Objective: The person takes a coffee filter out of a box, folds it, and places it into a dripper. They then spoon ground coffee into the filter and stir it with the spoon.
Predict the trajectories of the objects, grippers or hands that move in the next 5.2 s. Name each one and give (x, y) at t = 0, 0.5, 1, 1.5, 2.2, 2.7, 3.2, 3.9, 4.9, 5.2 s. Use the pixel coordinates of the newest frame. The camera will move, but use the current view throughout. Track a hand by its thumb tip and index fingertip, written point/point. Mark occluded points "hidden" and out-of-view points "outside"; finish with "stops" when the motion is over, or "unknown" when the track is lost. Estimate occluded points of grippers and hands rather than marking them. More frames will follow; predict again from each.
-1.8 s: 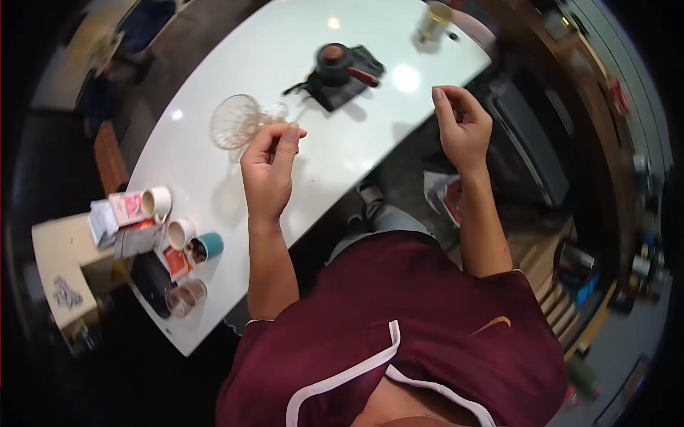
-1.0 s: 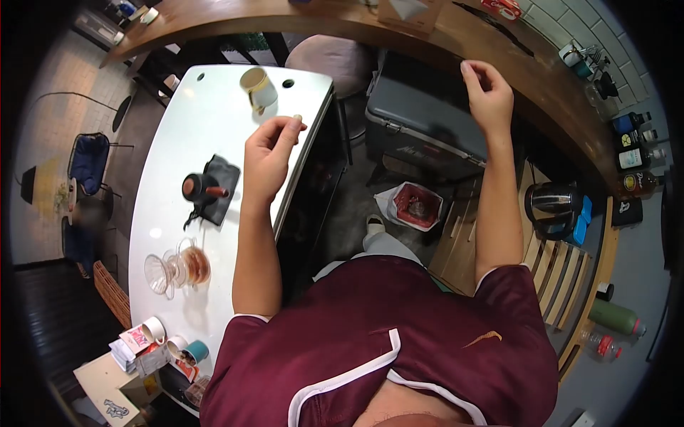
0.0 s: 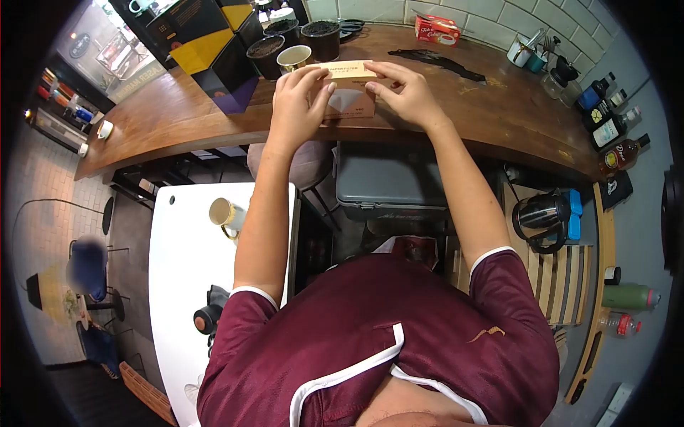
white paper coffee filter: hidden hidden hidden hidden (392, 74) (394, 75) (395, 76) (400, 75) (427, 65) (398, 48)
right hand: (370, 85)/(366, 64) (373, 88)/(371, 67) (376, 92)/(375, 74) (417, 105)/(424, 90) (410, 81)/(407, 82) (410, 79)/(409, 80) (411, 81)/(412, 81) (423, 72)/(422, 71) (450, 72)/(439, 74) (423, 56)/(413, 59)

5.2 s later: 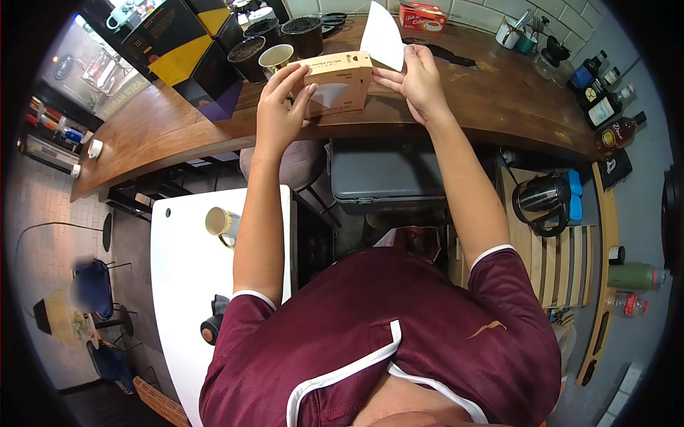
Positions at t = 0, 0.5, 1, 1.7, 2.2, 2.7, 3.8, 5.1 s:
white paper coffee filter: (383, 38) (391, 35) (333, 122) (281, 311) (237, 392) (234, 411) (225, 392) (190, 410)
left hand: (311, 87)/(307, 67) (305, 83)/(297, 66) (314, 135)/(311, 120) (279, 308)/(269, 301) (252, 401)/(245, 402) (243, 410)/(235, 409) (225, 408)/(217, 406) (205, 423)/(197, 418)
right hand: (409, 45)/(399, 49) (422, 40)/(413, 44) (361, 115)/(355, 112) (281, 295)/(268, 283) (241, 383)/(237, 379) (244, 412)/(237, 413) (222, 378)/(222, 383) (186, 416)/(196, 406)

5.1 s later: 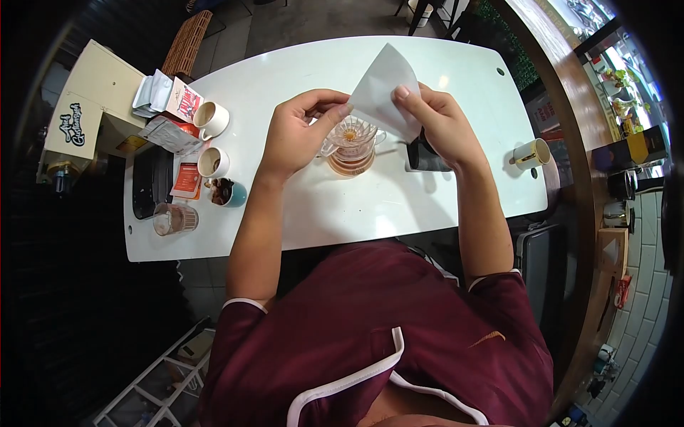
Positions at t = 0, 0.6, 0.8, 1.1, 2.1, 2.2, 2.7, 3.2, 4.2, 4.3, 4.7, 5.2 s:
white paper coffee filter: (385, 93) (387, 100) (383, 100) (379, 101) (366, 95) (365, 99) (347, 100) (341, 123) (353, 121) stops
left hand: (346, 112)/(346, 97) (347, 118)/(350, 98) (345, 123)/(347, 101) (344, 123)/(344, 102) (342, 134)/(344, 96) (344, 133)/(345, 98) (319, 117)/(326, 87) (327, 115)/(324, 111) (332, 127)/(330, 128) stops
right hand: (399, 88)/(385, 103) (387, 92)/(376, 108) (375, 107)/(372, 106) (380, 92)/(375, 102) (377, 109)/(358, 101) (373, 121)/(358, 106) (366, 126)/(355, 116) (364, 131)/(354, 125) (367, 122)/(364, 86) (371, 126)/(372, 104) (366, 121)/(368, 102) (364, 108)/(363, 98)

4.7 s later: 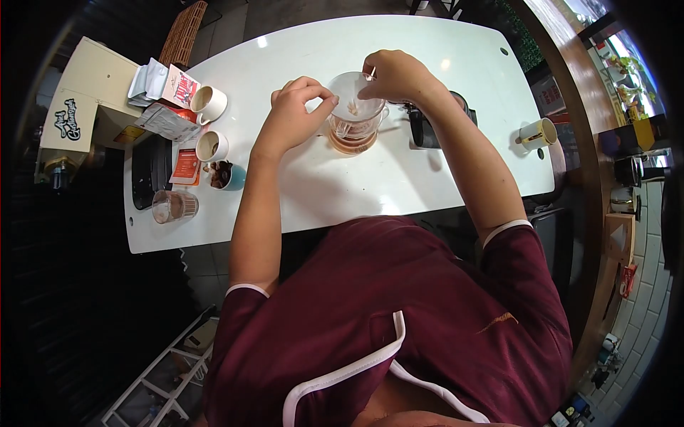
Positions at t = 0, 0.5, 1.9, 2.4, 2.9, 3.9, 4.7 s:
black gooseneck kettle: (456, 104) (456, 104) (456, 104) (456, 104) (456, 104) (456, 104) (452, 84)
left hand: (333, 101)/(330, 102) (334, 104)/(328, 103) (338, 106)/(329, 109) (330, 84)/(320, 77) (324, 97)/(319, 90) (324, 94)/(315, 87) (322, 96)/(319, 93)
right hand: (368, 96)/(369, 78) (365, 83)/(365, 73) (367, 87)/(372, 70) (360, 88)/(366, 73) (363, 104)/(365, 82) (474, 114)/(491, 114) (467, 100)/(456, 115)

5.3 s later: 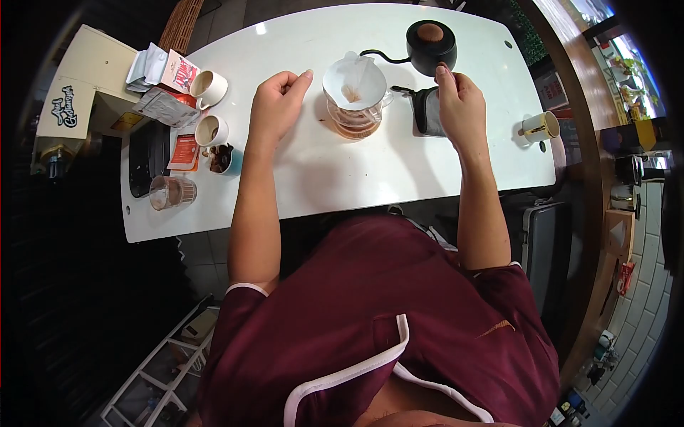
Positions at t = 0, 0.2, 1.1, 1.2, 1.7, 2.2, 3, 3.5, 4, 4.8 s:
black gooseneck kettle: (431, 47) (429, 45) (406, 40) (407, 43) (438, 56) (463, 60) (451, 54) (477, 72) (464, 66) (444, 52)
left hand: (310, 75)/(303, 96) (306, 74)/(299, 97) (285, 67)/(287, 97) (284, 66)/(286, 97) (295, 60)/(295, 91) unknown
right hand: (441, 69)/(438, 87) (437, 67)/(437, 85) (420, 65)/(423, 78) (424, 70)/(425, 83) (456, 86)/(453, 98) (478, 89)/(472, 102) (466, 76)/(451, 85) (489, 95)/(475, 108) (478, 89)/(464, 98) (456, 75)/(450, 94)

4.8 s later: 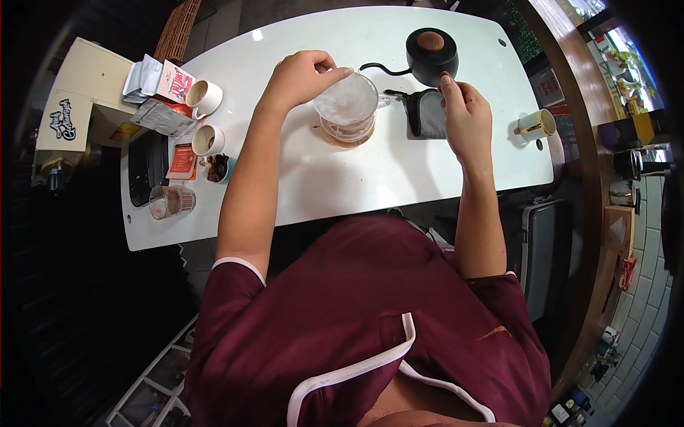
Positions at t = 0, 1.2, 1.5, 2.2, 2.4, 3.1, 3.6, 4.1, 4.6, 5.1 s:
black gooseneck kettle: (432, 56) (458, 87) (470, 92) (447, 79) (443, 75) (404, 53) (413, 63) (454, 102) (451, 109) (438, 127)
left hand: (345, 73)/(327, 75) (347, 69)/(341, 58) (362, 86)/(357, 75) (323, 80)/(313, 80) (318, 89)/(311, 84) (297, 88)/(290, 76) (277, 87)/(274, 89) (283, 86)/(288, 95) (280, 90)/(292, 105) (215, 161)/(232, 164)
right hand: (446, 78)/(442, 97) (482, 108)/(468, 117) (489, 111)/(475, 122) (467, 99)/(455, 111) (461, 93)/(448, 104) (420, 72)/(418, 86) (441, 83)/(431, 95) (468, 116)/(458, 124) (459, 126)/(456, 131) (344, 159)/(344, 149)

